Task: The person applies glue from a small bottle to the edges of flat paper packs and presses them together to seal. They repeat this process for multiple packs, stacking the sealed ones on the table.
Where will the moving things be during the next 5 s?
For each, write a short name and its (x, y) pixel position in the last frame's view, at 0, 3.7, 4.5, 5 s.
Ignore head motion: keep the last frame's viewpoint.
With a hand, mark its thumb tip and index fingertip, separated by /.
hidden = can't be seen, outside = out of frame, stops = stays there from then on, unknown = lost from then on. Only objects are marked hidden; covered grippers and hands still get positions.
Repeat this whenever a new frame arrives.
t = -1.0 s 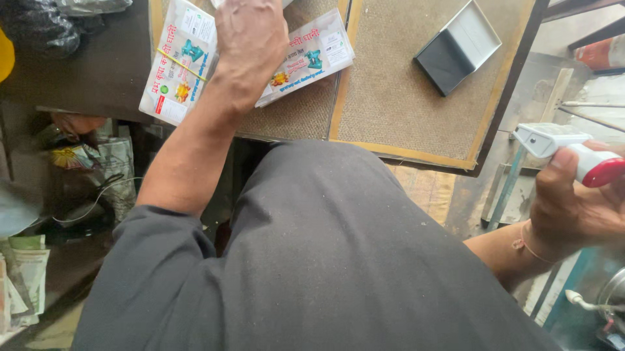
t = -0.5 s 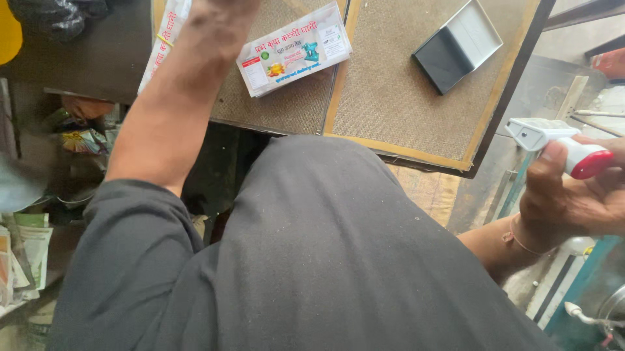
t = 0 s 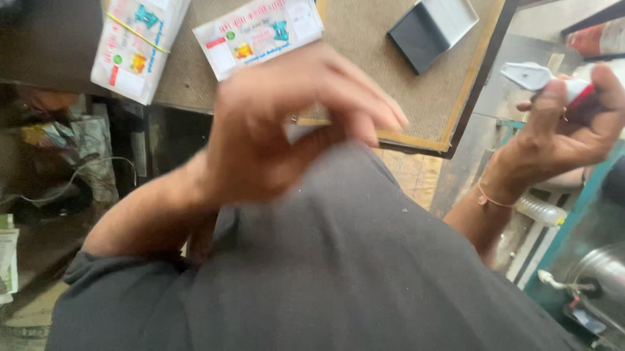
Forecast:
white date stamp with red cap: (545, 83) (369, 66) (374, 82) (450, 173)
right hand: (565, 80)/(590, 73) (375, 67)/(402, 51) (369, 101)/(390, 100) (450, 197)/(478, 207)

